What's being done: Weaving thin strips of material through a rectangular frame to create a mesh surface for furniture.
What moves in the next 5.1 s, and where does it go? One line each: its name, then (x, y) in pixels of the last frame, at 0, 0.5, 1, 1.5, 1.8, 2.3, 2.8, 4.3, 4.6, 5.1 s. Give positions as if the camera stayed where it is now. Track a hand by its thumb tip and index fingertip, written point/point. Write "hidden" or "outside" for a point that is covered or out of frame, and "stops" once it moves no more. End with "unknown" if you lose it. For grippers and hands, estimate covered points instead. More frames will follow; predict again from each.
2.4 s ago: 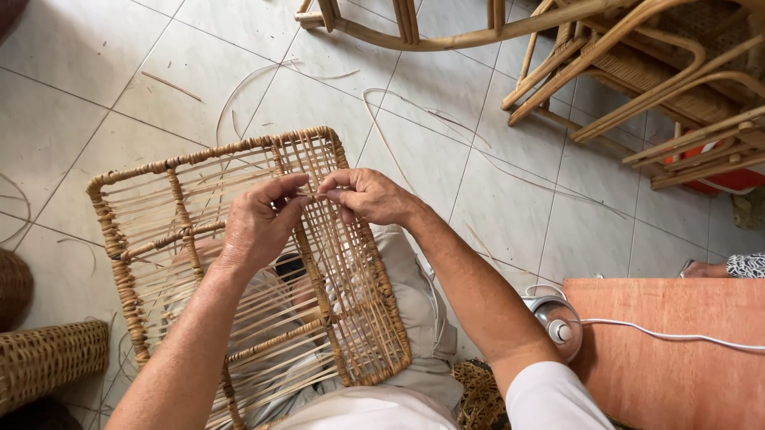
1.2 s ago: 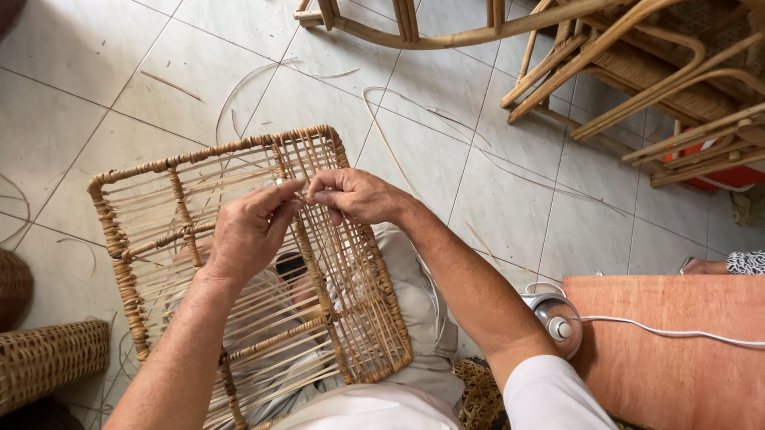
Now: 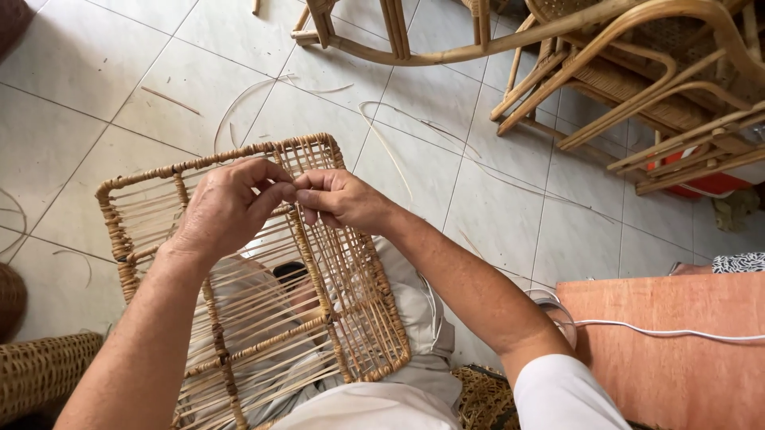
long thin rattan strip: (390, 152) (388, 152) (383, 150) (385, 150) (373, 148) (385, 146) (372, 151) (383, 203) (373, 152) (376, 154)
left hand: (290, 192)/(286, 187) (299, 198)/(299, 188) (303, 203)/(299, 195) (308, 203)/(298, 199) (306, 204)/(300, 202) (310, 205)/(305, 206) (314, 218)/(314, 218) (306, 205)/(306, 200) (314, 213)/(314, 206) (317, 212)/(320, 207)
right hand: (300, 192)/(290, 197) (313, 181)/(311, 196) (311, 195)/(309, 197) (315, 192)/(317, 201) (318, 200)/(312, 197) (328, 198)/(323, 201) (336, 207)/(333, 215) (318, 170)/(320, 173) (337, 193)/(338, 196) (347, 205)/(345, 206)

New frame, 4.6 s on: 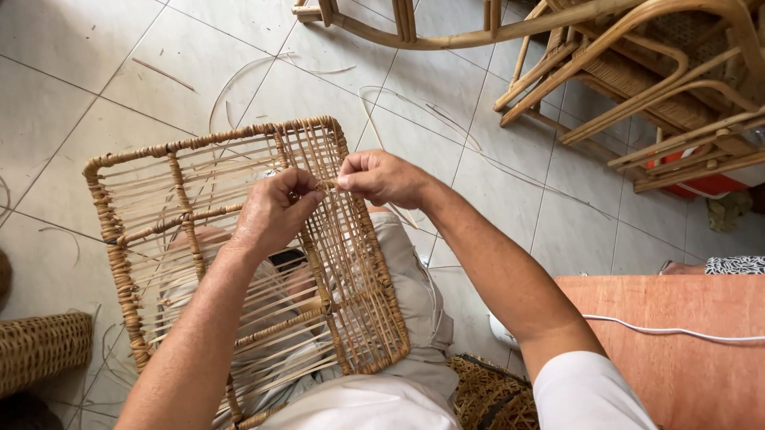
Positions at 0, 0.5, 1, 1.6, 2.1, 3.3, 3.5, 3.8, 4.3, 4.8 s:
long thin rattan strip: (379, 141) (382, 144) (384, 145) (383, 143) (392, 146) (401, 146) (393, 145) (392, 147) (393, 146) (405, 146)
left hand: (316, 202)/(316, 194) (320, 201)/(323, 196) (302, 199)/(301, 192) (290, 208)/(290, 206) (270, 218)/(261, 217) (304, 186)/(306, 172) (308, 187)/(310, 180) (314, 181)/(318, 173) (296, 191)/(296, 189) (311, 172)/(310, 173)
right hand: (341, 182)/(342, 185) (351, 194)/(348, 196) (322, 191)/(323, 193) (335, 180)/(336, 187) (319, 196)/(317, 205) (317, 178)/(317, 190) (318, 183)/(320, 190) (316, 183)/(323, 193) (330, 184)/(327, 196) (330, 193)/(316, 198)

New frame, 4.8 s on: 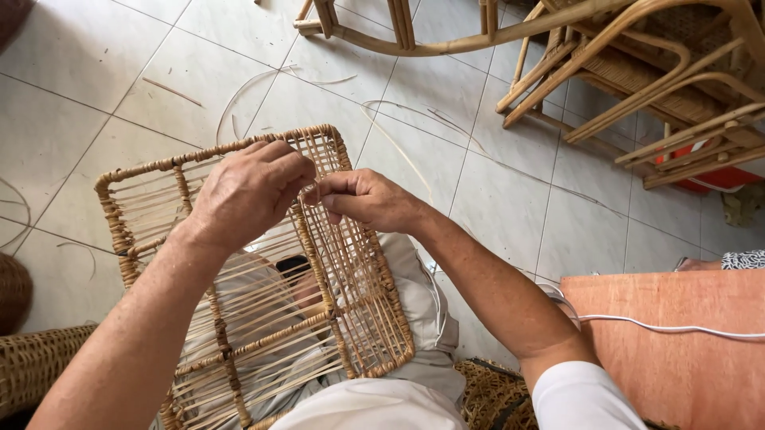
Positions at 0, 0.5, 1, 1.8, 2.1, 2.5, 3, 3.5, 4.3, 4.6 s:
long thin rattan strip: (397, 148) (392, 149) (381, 151) (382, 152) (381, 146) (374, 148) (378, 147) (377, 147) (383, 142) (390, 143)
left hand: (304, 178)/(303, 179) (304, 191)/(313, 188) (312, 220)/(307, 210) (301, 218)/(302, 213) (295, 217)/(296, 214) (293, 212)/(290, 211) (288, 206)/(286, 208) (284, 182)/(282, 178) (292, 199)/(293, 193) (289, 207)/(294, 201)
right hand: (324, 198)/(309, 204) (320, 185)/(321, 198) (321, 195)/(324, 212) (310, 209)/(312, 206) (303, 211)/(303, 211) (306, 204)/(312, 203) (306, 202)/(306, 200) (310, 200)/(312, 201) (311, 192)/(308, 191) (313, 199)/(310, 197)

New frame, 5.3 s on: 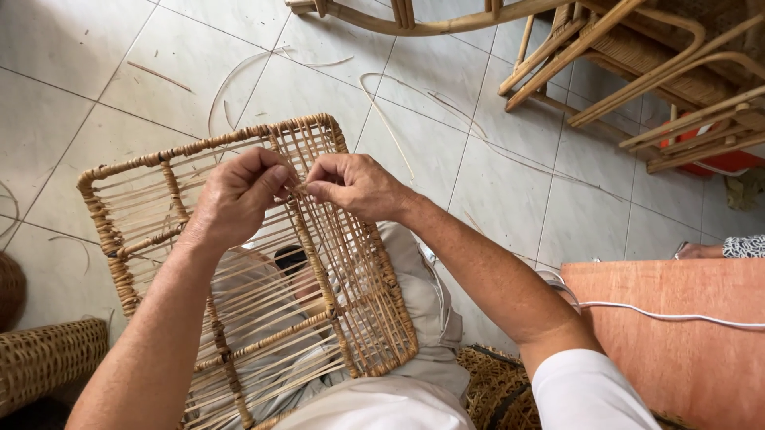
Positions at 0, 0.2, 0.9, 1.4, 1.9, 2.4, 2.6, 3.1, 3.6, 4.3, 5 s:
long thin rattan strip: (392, 134) (381, 133) (378, 134) (382, 134) (378, 132) (385, 134) (380, 136) (379, 137) (384, 137) (384, 138) (463, 140)
left hand: (284, 168)/(291, 171) (298, 182)/(301, 175) (301, 209)/(297, 204) (294, 195)/(299, 191) (307, 198)/(310, 193) (313, 212)/(303, 210) (313, 209)/(305, 210) (313, 215)/(312, 213) (311, 200)/(308, 195) (314, 211)/(310, 213) (320, 210)/(319, 200)
right hand: (307, 187)/(312, 195) (309, 188)/(310, 190) (309, 198)/(310, 195) (317, 188)/(313, 192) (321, 189)/(318, 194) (330, 184)/(334, 194) (332, 191)/(325, 190) (331, 210)/(329, 212) (328, 195)/(324, 198) (354, 197)/(353, 197) (359, 187)/(358, 183)

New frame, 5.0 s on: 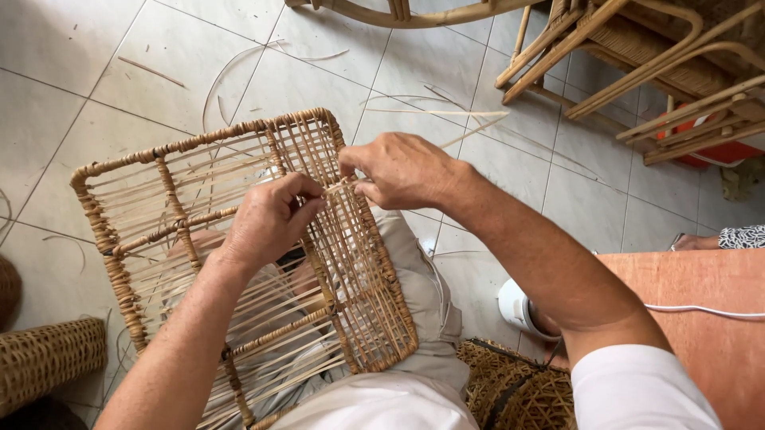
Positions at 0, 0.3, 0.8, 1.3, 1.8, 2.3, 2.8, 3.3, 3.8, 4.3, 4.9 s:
long thin rattan strip: (460, 136) (403, 96) (434, 151) (369, 135) (371, 133) (341, 176) (380, 112) (373, 105) (369, 131) (359, 160) (373, 124)
left hand: (317, 208)/(316, 197) (319, 201)/(316, 186) (325, 191)/(326, 194) (326, 202)/(320, 211) (318, 213)/(322, 196) (313, 198)/(325, 185) (319, 195)/(321, 191) (347, 194)/(344, 175) (338, 193)/(335, 190) (318, 199)/(320, 186) (312, 194)/(314, 169)
right hand: (357, 184)/(356, 181) (342, 166)/(335, 166) (335, 184)/(341, 183) (346, 194)/(342, 197) (366, 191)/(362, 194) (360, 163)/(361, 167) (370, 167)/(353, 172) (362, 187)/(359, 196) (374, 169)/(384, 191) (375, 145)/(374, 140) (346, 182)/(335, 188)

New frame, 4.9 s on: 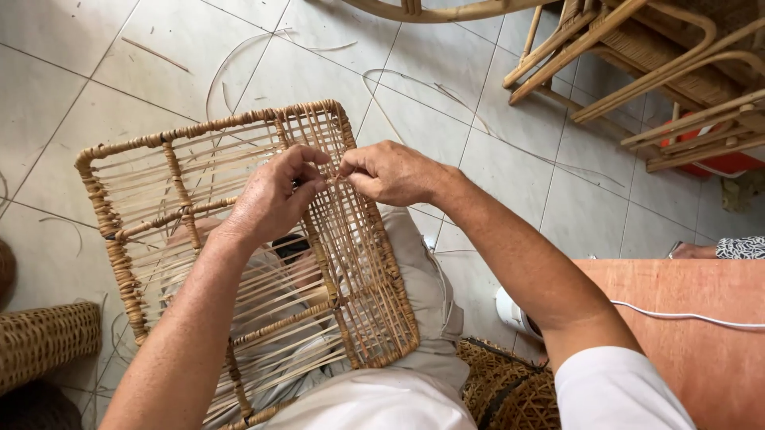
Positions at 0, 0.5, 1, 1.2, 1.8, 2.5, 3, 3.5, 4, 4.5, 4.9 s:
left hand: (322, 188)/(325, 163) (325, 189)/(326, 184) (327, 193)/(328, 184) (327, 192)/(328, 184) (321, 195)/(323, 165) (324, 199)/(323, 185) (335, 193)/(342, 183) (341, 189)/(344, 188) (339, 187)/(342, 189) (339, 197)/(343, 191) (350, 208)/(333, 207)
right hand: (357, 177)/(345, 183) (357, 179)/(352, 195) (352, 178)/(351, 193) (348, 178)/(344, 188) (323, 187)/(329, 194) (349, 190)/(358, 195) (368, 178)/(369, 178) (372, 189)/(373, 192) (363, 186)/(359, 194) (360, 195)/(353, 198) (351, 192)/(343, 202)

